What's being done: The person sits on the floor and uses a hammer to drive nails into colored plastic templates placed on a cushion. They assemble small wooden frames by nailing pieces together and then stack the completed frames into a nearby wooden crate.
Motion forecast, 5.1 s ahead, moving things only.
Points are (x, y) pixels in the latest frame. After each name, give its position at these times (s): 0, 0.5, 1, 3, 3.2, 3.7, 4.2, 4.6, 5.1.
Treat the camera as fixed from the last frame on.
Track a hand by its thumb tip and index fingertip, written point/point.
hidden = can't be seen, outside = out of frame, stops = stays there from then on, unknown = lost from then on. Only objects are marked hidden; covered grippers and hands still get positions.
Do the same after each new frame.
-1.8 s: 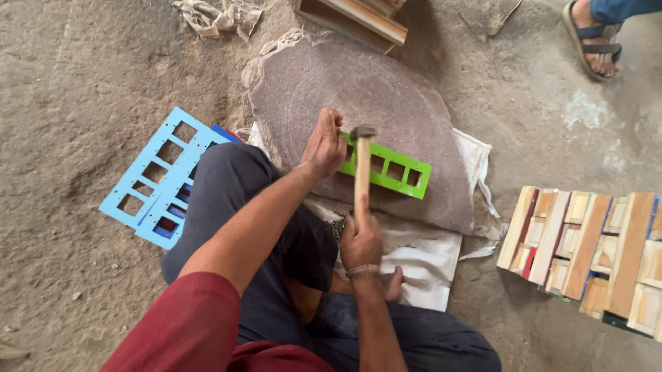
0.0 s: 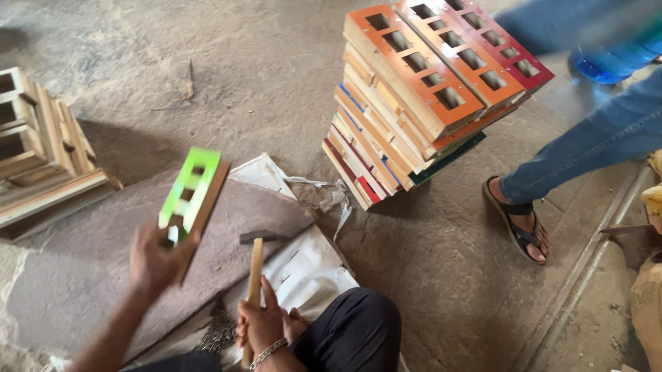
wooden-handled hammer: (254, 279) (247, 272) (252, 281) hidden hidden (199, 260) (201, 284) (239, 301) (179, 300)
wooden box with green template: (192, 205) outside (381, 6) hidden hidden hidden hidden hidden hidden
rectangular wooden frame: hidden hidden hidden (130, 274) (138, 279) (140, 276) (146, 282) (136, 278) (149, 266)
left hand: (199, 235)/(186, 227) (409, 14)/outside (290, 71)/(281, 75) (136, 275)/(128, 264) (135, 285)/(132, 264) (137, 275)/(127, 259) (144, 280)/(136, 270) (135, 282)/(126, 258) (113, 314)/(94, 308)
right hand: (243, 305)/(265, 278) (238, 297)/(257, 272) (244, 302)/(257, 279) (187, 249)/(200, 222) (168, 250)/(183, 221) (187, 285)/(202, 239) (208, 315)/(205, 274) (244, 336)/(246, 294) (202, 346)/(201, 299)

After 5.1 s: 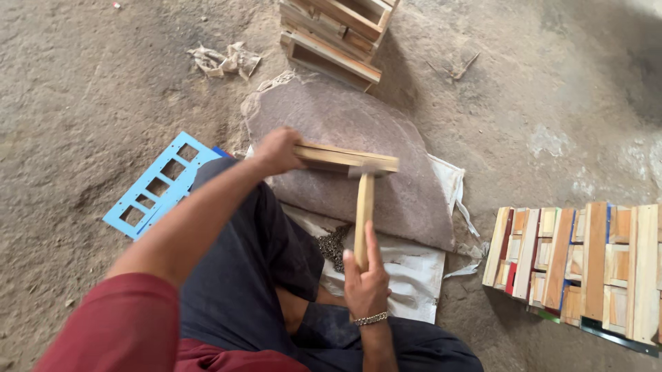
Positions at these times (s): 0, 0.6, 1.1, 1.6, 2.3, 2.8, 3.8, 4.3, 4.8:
wooden-handled hammer: (364, 212) (363, 201) (391, 229) (387, 231) (386, 231) (386, 239) stops
rectangular wooden frame: (341, 160) (359, 163) (337, 160) (337, 160) (337, 160) hidden hidden hidden hidden
light blue plastic template: (157, 185) (157, 185) (156, 181) (154, 177) (147, 106) hidden hidden hidden (362, 177)
left hand: (305, 166)/(299, 151) (327, 174)/(319, 158) (222, 126)/(209, 118) (157, 187)/(133, 176) (131, 112)/(119, 116) (385, 268)/(377, 268) (397, 273)/(391, 279) (408, 280)/(394, 277) (361, 219)/(370, 172)
right hand: (349, 254)/(373, 226) (343, 237)/(371, 213) (376, 235)/(394, 224) (371, 235)/(386, 225) (368, 242)/(387, 234) (466, 370)/outside unknown

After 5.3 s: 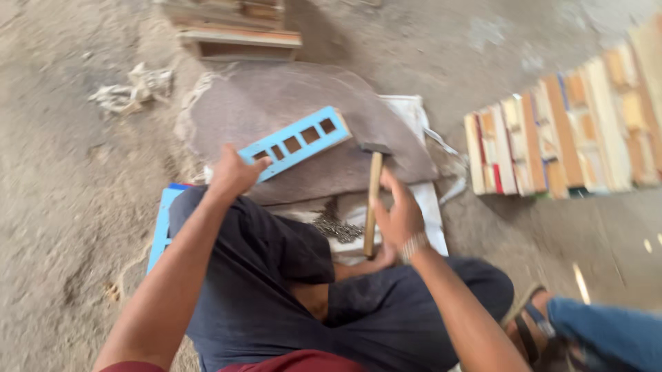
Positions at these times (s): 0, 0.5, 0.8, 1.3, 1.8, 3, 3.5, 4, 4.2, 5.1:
wooden-handled hammer: (373, 191) (373, 191) (373, 191) (373, 191) (373, 191) (369, 190) (366, 185) stops
rectangular wooden frame: (298, 151) (287, 152) (285, 152) (282, 155) (281, 152) (278, 146) stops
light blue plastic template: (294, 143) (283, 144) (283, 145) (280, 148) (281, 145) (278, 140) stops
left hand: (270, 159)/(235, 150) (263, 150)/(227, 124) (263, 157)/(226, 116) (234, 168)/(231, 124) (251, 169)/(215, 126) (319, 224)/(321, 217) (332, 227)/(331, 223) (331, 192)/(326, 192) (323, 187)/(327, 190) (413, 221)/(424, 190)
right hand: (372, 197)/(384, 167) (329, 162)/(345, 131) (321, 175)/(342, 133) (335, 164)/(318, 124) (322, 169)/(334, 114) (351, 228)/(384, 198) (355, 215)/(376, 195) (357, 211)/(370, 193) (355, 210)/(366, 190) (350, 210)/(365, 195)

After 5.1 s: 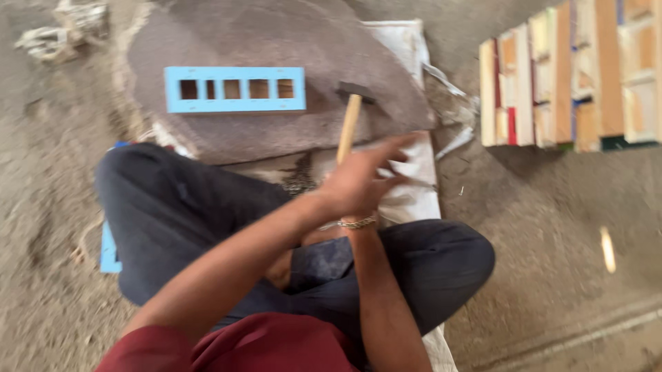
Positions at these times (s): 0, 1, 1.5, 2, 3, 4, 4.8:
wooden-handled hammer: (348, 132) (347, 140) (347, 142) (343, 144) (312, 100) (304, 102) (310, 103)
left hand: (390, 184)/(404, 146) (309, 183)/(313, 178) (269, 76)/(272, 70) (278, 72)/(280, 68) (282, 74)/(281, 55) (282, 75)/(271, 40) (284, 76)/(271, 35)
right hand: (331, 168)/(349, 150) (330, 172)/(350, 153) (332, 174)/(349, 155) (332, 170)/(341, 156) (312, 147)/(327, 114) (311, 146)/(320, 111) (315, 146)/(328, 113)

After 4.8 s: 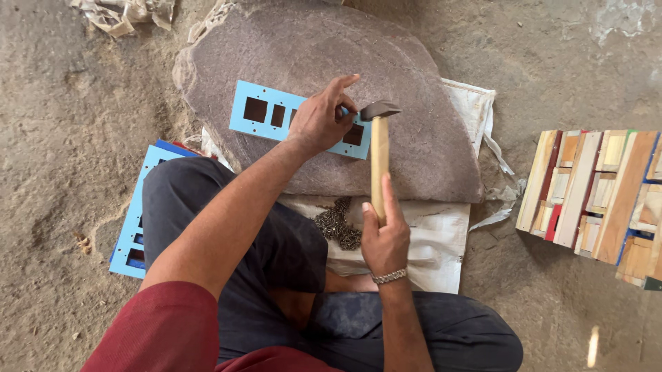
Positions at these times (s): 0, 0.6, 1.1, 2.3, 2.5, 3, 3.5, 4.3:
wooden-handled hammer: (380, 163) (392, 153) (363, 163) (402, 216) (401, 216) (406, 199) (404, 209) (404, 217)
rectangular wooden frame: (296, 127) (296, 127) (296, 127) (306, 131) (331, 136) (338, 136) stops
light blue plastic template: (299, 120) (299, 120) (299, 120) (307, 122) (333, 128) stops
left hand: (351, 117)/(353, 75) (346, 114)/(350, 73) (337, 109)/(343, 76) (247, 138)/(273, 66) (275, 147)/(300, 75) (340, 228)/(343, 220) (340, 222)/(339, 219) (301, 101)/(311, 99)
right hand: (369, 204)/(391, 174) (379, 202)/(405, 171) (366, 199)/(380, 173) (386, 229)/(410, 209) (387, 228)/(409, 208) (398, 208)/(410, 194) (395, 217)/(407, 202) (394, 226)/(405, 209)

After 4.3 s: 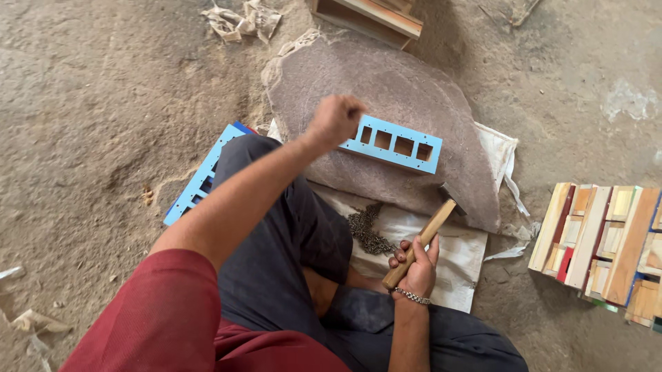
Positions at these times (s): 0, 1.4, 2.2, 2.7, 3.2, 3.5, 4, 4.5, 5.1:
wooden-handled hammer: (427, 234) (387, 171) (377, 155) (378, 158) (377, 155) (416, 122) (377, 147) (407, 188) (424, 229)
rectangular wooden frame: (385, 148) (385, 148) (385, 148) (385, 148) (385, 148) (382, 146) (381, 144) (381, 146) (362, 112)
light blue plastic template: (386, 141) (386, 141) (386, 141) (386, 141) (386, 141) (383, 138) (382, 137) (382, 139) (369, 109)
left hand: (357, 117)/(366, 117) (358, 120)/(362, 117) (355, 118)/(356, 92) (355, 119)/(353, 93) (354, 119)/(352, 91) (347, 113)/(347, 91) (344, 111)/(344, 95) (357, 144)/(364, 100) (356, 190)/(359, 161)
right hand: (418, 239)/(429, 227) (369, 209)/(397, 183) (366, 192)/(386, 164) (366, 194)/(386, 165) (366, 194)/(385, 165) (397, 185)/(422, 156) (364, 185)/(385, 156) (381, 225)/(414, 203) (397, 246)/(431, 232)

